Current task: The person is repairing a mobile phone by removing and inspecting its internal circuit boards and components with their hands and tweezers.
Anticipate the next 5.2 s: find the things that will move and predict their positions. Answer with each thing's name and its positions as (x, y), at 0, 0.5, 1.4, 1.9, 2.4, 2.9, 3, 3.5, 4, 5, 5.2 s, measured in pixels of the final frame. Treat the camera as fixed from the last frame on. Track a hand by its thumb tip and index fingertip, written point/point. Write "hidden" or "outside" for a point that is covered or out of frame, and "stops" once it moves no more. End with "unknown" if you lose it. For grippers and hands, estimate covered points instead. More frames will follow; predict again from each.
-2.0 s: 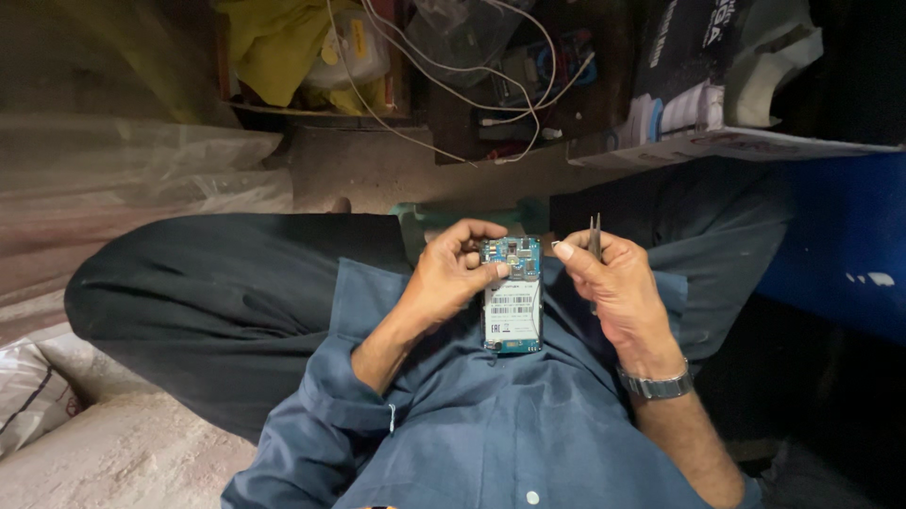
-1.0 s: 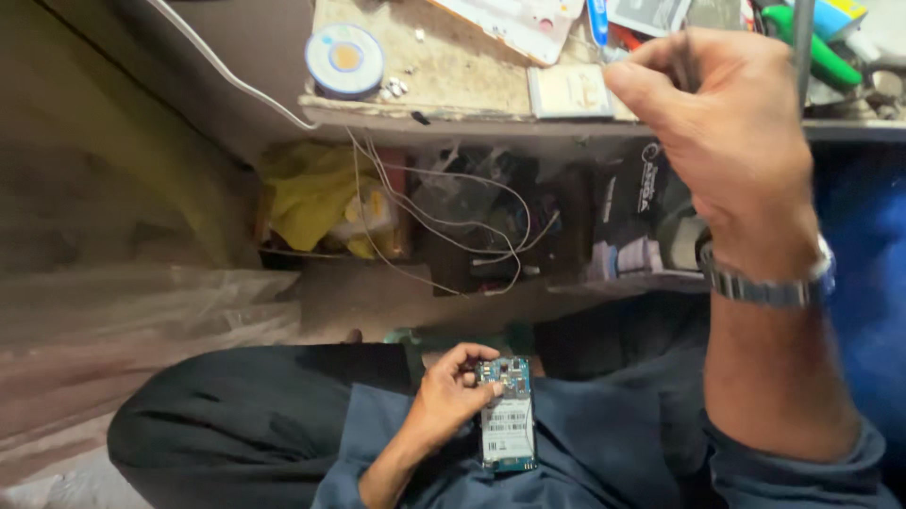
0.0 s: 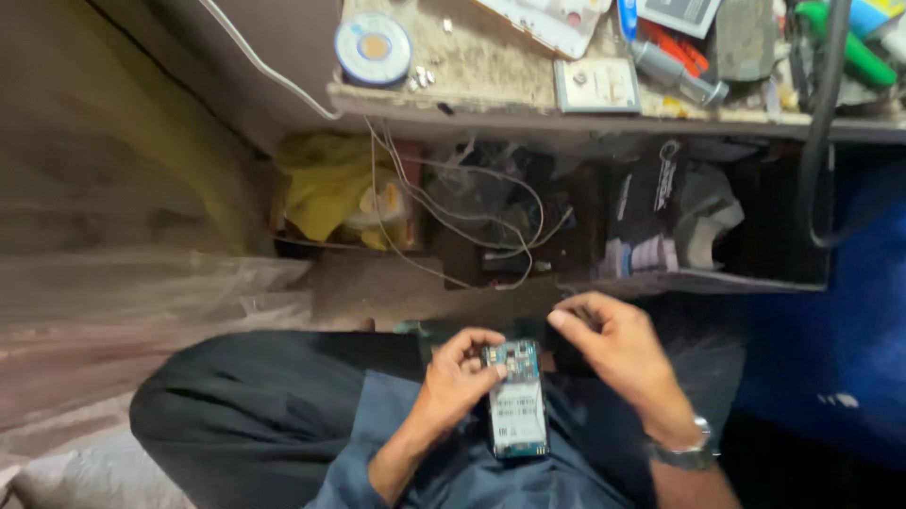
opened phone chassis with barcode label: (517, 402) (516, 405) (518, 406) (517, 405) (510, 399) (504, 388) (504, 387) (507, 396) (507, 399) stops
metal tweezers: (587, 317) (564, 353) (564, 348) (565, 350) (566, 353) (548, 354) (545, 354) (546, 372) (542, 373) (553, 370) (552, 370)
left hand: (505, 369)/(501, 338) (499, 358)/(498, 341) (499, 358)/(499, 341) (500, 364)/(497, 346) (499, 360)/(495, 344) (497, 353)/(488, 336) (496, 351)/(488, 336) (496, 363)/(483, 348) (498, 367)/(482, 351) (501, 377)/(487, 357) (501, 376)/(487, 358)
right hand: (556, 314)/(554, 309) (535, 357)/(527, 354) (535, 353)/(525, 354) (536, 357)/(525, 353) (536, 359)/(528, 353) (525, 355)/(527, 329) (524, 356)/(524, 333) (524, 366)/(530, 351) (518, 374)/(524, 352) (522, 381)/(522, 364) (530, 379)/(525, 364)

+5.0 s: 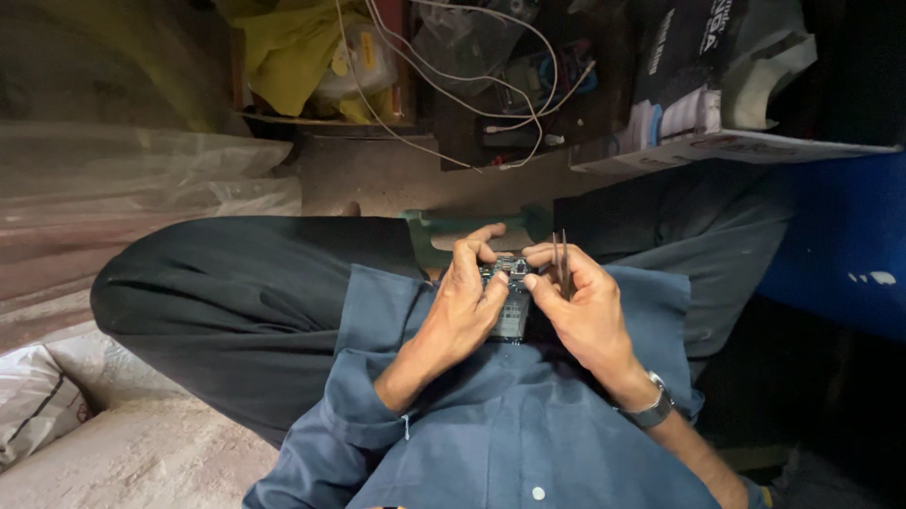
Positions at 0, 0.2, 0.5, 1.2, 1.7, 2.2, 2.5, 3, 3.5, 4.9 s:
metal tweezers: (562, 267) (561, 267) (574, 259) (559, 271) (560, 273) (563, 276) (565, 279) (546, 292) stops
right hand: (526, 280)/(526, 262) (534, 278)/(529, 262) (551, 269)/(540, 249) (554, 275)/(556, 261) (548, 276)/(547, 262) (546, 275)/(545, 264) (540, 285)/(543, 256) (519, 298)/(531, 252) stops

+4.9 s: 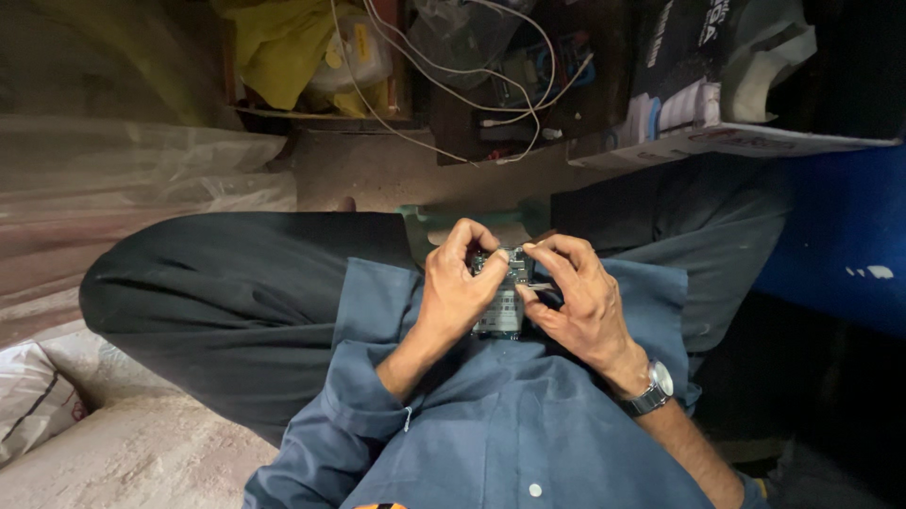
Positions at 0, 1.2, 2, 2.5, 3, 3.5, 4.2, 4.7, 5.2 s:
blue circuit board: (511, 269) (510, 269) (512, 271) (510, 267) (524, 275) (527, 259) (509, 245) (512, 253) (524, 253)
metal tweezers: (542, 287) (544, 287) (542, 288) (544, 289) (572, 281) (591, 260) (557, 277) (559, 278) (589, 257)
left hand: (501, 254)/(487, 247) (493, 264)/(494, 249) (506, 270)/(490, 258) (478, 270)/(492, 241) (489, 264)/(490, 224) (492, 260)/(509, 251) (502, 254)/(512, 251) (503, 261)/(515, 256) (515, 277)/(521, 262)
right hand: (521, 292)/(531, 246) (521, 291)/(532, 247) (524, 296)/(533, 255) (527, 297)/(540, 272) (546, 287)/(557, 274) (553, 265)/(546, 253) (525, 281)/(522, 266) (531, 278)/(527, 276) (551, 260)/(547, 262)

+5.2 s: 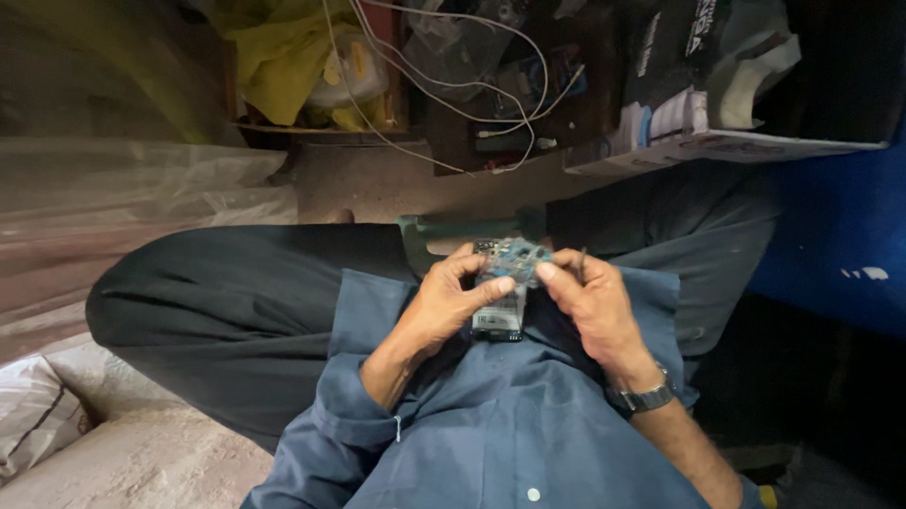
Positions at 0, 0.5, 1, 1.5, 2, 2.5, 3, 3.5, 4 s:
blue circuit board: (518, 263) (563, 239) (575, 244) stops
metal tweezers: (582, 266) (610, 266) (617, 276) (616, 273) (617, 268) (615, 269) (615, 270) (614, 269) (623, 261)
left hand: (508, 287)/(515, 272) (492, 282)/(478, 261) (486, 281)/(475, 233) (490, 284)/(475, 230) (494, 293)/(498, 244) (497, 295)/(495, 238) (497, 292)/(493, 238) (494, 291)/(491, 237) (487, 295)/(486, 245)
right hand: (545, 269)/(541, 271) (588, 250)/(583, 255) (600, 255)/(596, 257) stops

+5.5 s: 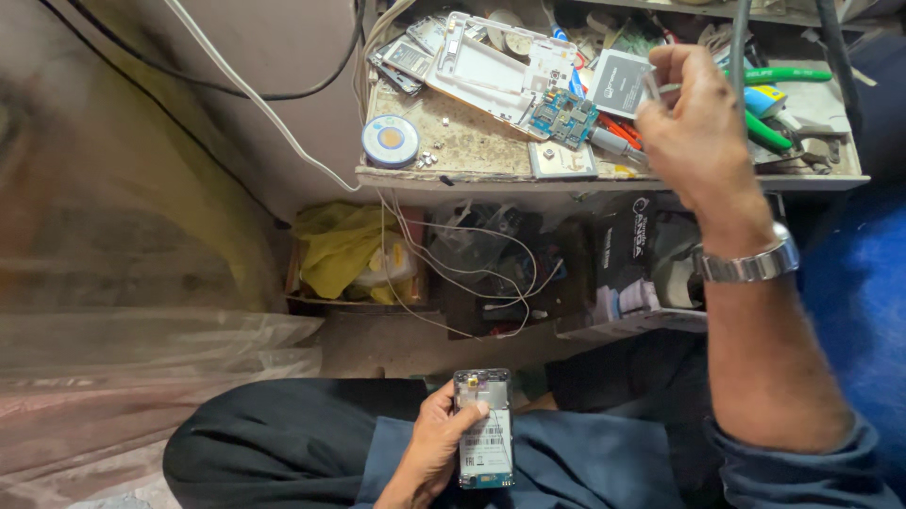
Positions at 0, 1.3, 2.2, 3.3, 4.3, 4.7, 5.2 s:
opened phone chassis with barcode label: (484, 428) (482, 430) (484, 441) (508, 465) stops
left hand: (486, 408)/(489, 388) (467, 396)/(478, 374) (482, 413)/(479, 383) (509, 436)/(510, 405) stops
right hand: (645, 98)/(657, 60) (575, 409)/(580, 394) outside/(621, 504) (529, 449)/(516, 423) stops

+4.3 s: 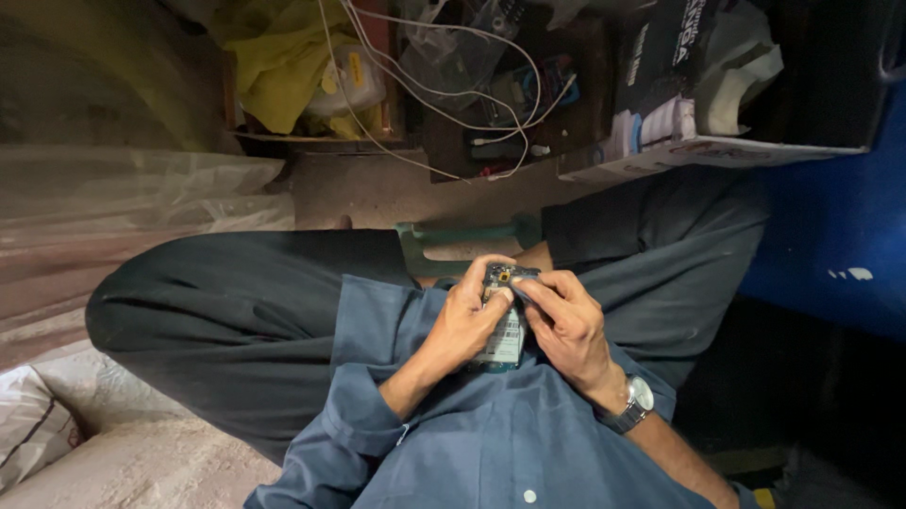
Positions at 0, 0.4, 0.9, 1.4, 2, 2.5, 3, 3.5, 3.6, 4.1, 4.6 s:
right hand: (527, 302)/(520, 277) (528, 300)/(521, 275) (526, 299)/(521, 275) (529, 301)/(528, 279) (524, 302)/(519, 277) (523, 305)/(517, 278) (525, 303)/(518, 277) (524, 303)/(519, 277) (526, 303)/(519, 276) (524, 303)/(519, 277) (556, 290)/(552, 274)

